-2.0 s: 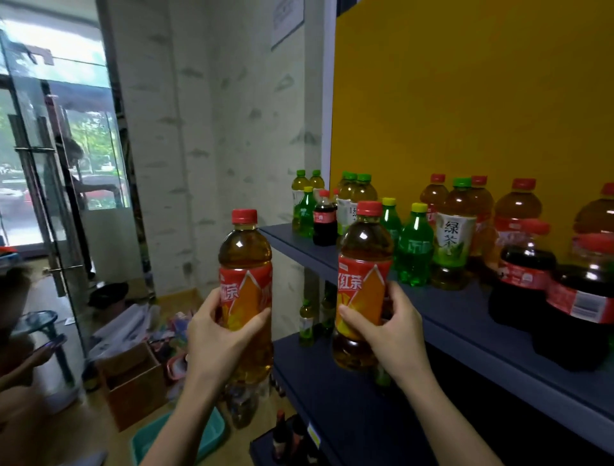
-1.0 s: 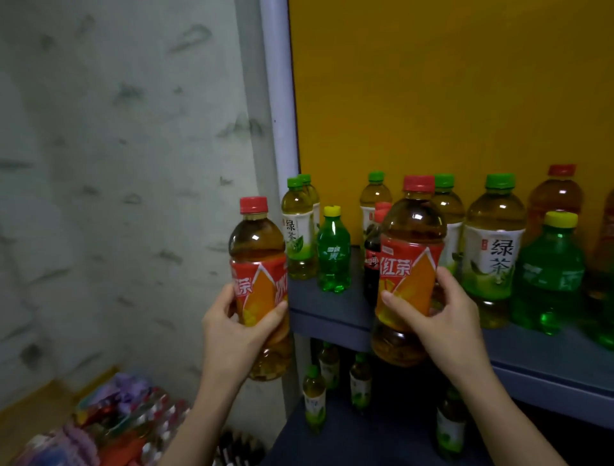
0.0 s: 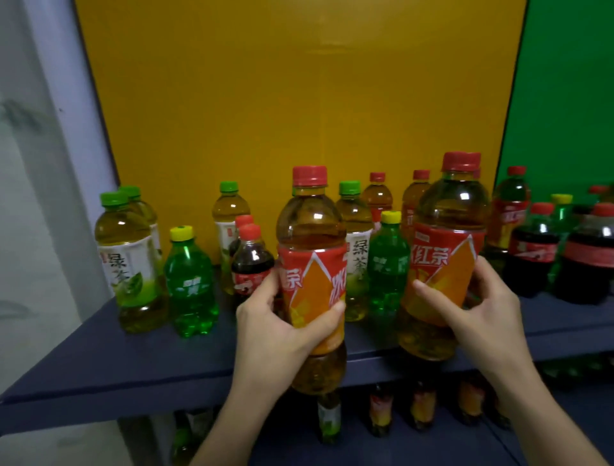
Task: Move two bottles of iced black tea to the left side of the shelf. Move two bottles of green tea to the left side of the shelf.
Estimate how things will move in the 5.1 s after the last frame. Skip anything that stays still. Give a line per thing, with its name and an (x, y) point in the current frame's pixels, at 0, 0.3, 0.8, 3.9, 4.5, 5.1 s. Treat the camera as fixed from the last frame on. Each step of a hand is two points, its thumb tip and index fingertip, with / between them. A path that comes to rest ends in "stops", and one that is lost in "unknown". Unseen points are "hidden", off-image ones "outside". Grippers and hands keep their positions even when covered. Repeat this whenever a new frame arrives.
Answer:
iced black tea bottle with red cap: (313, 279) (414, 258) (429, 255) (418, 245) stops
iced black tea bottle with red cap: (444, 258) (533, 244) (507, 249) hidden (493, 241) (493, 241)
green tea bottle with white label: (353, 250) (353, 250) (353, 250) hidden (60, 295) (29, 297)
green tea bottle with white label: (458, 227) (458, 227) (458, 227) hidden (287, 272) (287, 270)
left hand: (349, 312)/(320, 275) (461, 282)/(409, 249) (459, 270)/(412, 247) unknown
right hand: (410, 285)/(434, 254) (507, 269)/(523, 244) (493, 270)/(511, 239) unknown

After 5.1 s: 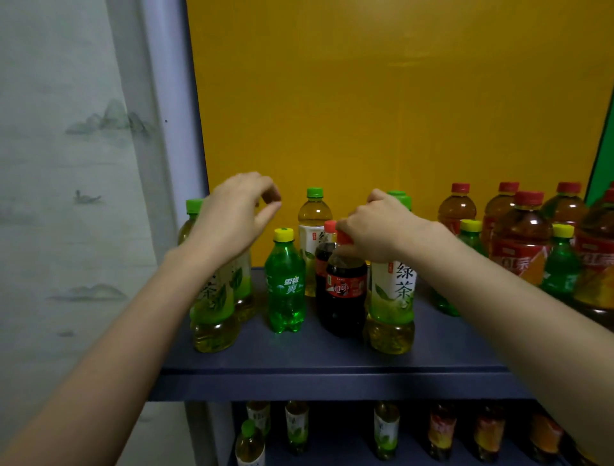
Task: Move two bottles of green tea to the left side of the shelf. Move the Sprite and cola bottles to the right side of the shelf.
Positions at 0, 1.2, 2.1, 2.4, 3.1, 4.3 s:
small green Sprite bottle: (285, 281) (343, 323) outside outside outside outside
small cola bottle with red cap: (345, 283) (471, 370) outside outside outside outside
left hand: (282, 199)/(279, 195) (380, 267)/(346, 270) outside outside outside outside
right hand: (325, 244)/(335, 222) (463, 300)/(476, 299) outside outside outside outside

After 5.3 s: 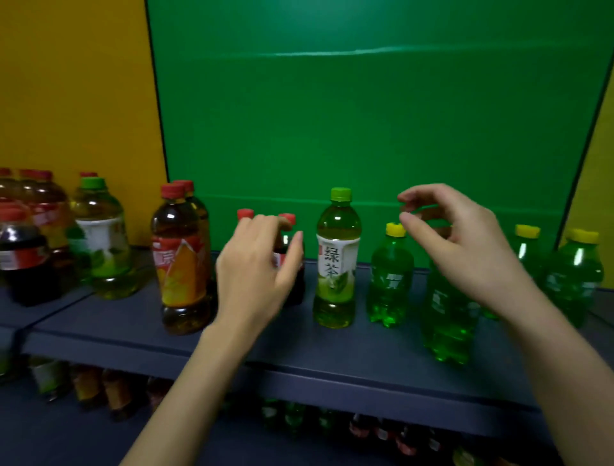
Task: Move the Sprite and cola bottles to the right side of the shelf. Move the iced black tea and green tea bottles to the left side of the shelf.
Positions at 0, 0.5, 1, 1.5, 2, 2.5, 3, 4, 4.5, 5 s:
iced black tea bottle with red cap: (179, 259) (176, 256) (60, 274) outside outside outside outside outside outside outside
green tea bottle with white label: (337, 258) (335, 258) (324, 273) (64, 292) outside outside outside outside stops
left hand: (296, 231)/(285, 228) (209, 249)/(168, 216) (98, 261)/(38, 236) outside outside outside outside outside outside outside
right hand: (399, 217)/(395, 198) (307, 234)/(347, 201) (290, 266)/(351, 222) (3, 294)/(80, 220) outside outside outside outside outside outside

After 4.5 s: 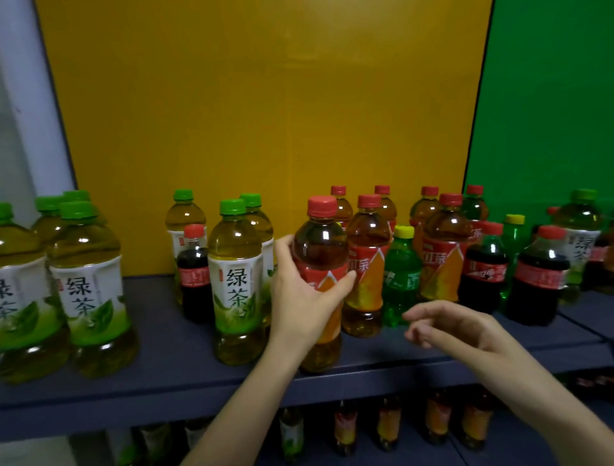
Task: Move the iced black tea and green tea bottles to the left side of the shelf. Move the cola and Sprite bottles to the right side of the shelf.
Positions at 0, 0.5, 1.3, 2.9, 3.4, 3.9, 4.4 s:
iced black tea bottle with red cap: (320, 283) (317, 270) (322, 252) stops
small cola bottle with red cap: (195, 274) (195, 274) (196, 271) (425, 317) outside outside outside
small green Sprite bottle: (402, 276) (402, 276) (403, 277) outside outside outside outside
left hand: (358, 276)/(316, 235) (347, 262)/(298, 226) (212, 243)/(188, 216) (465, 278)/(441, 237) outside outside outside
right hand: (420, 327)/(400, 321) (431, 274)/(413, 263) (392, 237)/(384, 210) outside outside outside outside

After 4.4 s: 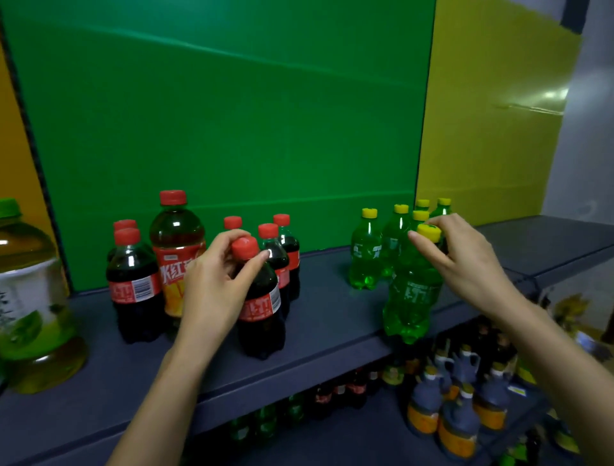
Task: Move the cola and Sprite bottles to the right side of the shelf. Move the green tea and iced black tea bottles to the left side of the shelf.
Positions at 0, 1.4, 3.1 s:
iced black tea bottle with red cap: (178, 259) (182, 266) outside
left hand: (268, 254)/(258, 234) (55, 300)/outside unknown
right hand: (409, 232)/(421, 224) (144, 259)/(208, 211) outside

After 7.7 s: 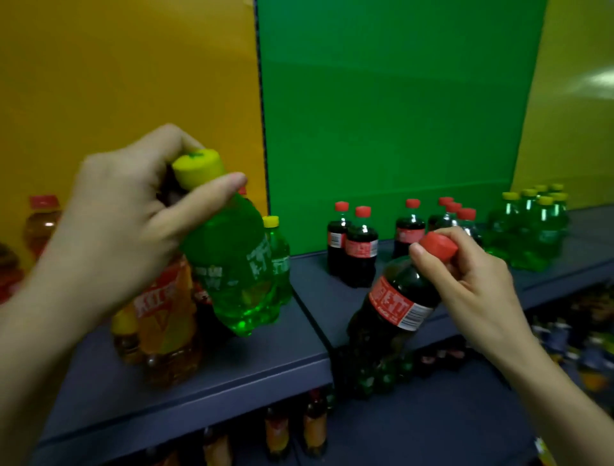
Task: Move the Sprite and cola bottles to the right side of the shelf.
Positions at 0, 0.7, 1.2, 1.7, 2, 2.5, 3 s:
small green Sprite bottle: (228, 245) (396, 251) (453, 252) (580, 247) (555, 236) (553, 231) hidden
small cola bottle with red cap: (401, 296) (416, 257) (396, 257) stops
left hand: (240, 171)/(211, 180) (426, 213)/(377, 210) (482, 207)/(437, 210) (612, 213)/(565, 211) (576, 203)/(542, 204) (545, 211)/(510, 196) (433, 335)/(405, 351)
right hand: (419, 252)/(421, 254) (409, 222)/(420, 222) (431, 232)/(424, 224) (596, 255)/(582, 259) (604, 251)/(599, 252) (583, 249)/(573, 250) (481, 292)/(484, 294)

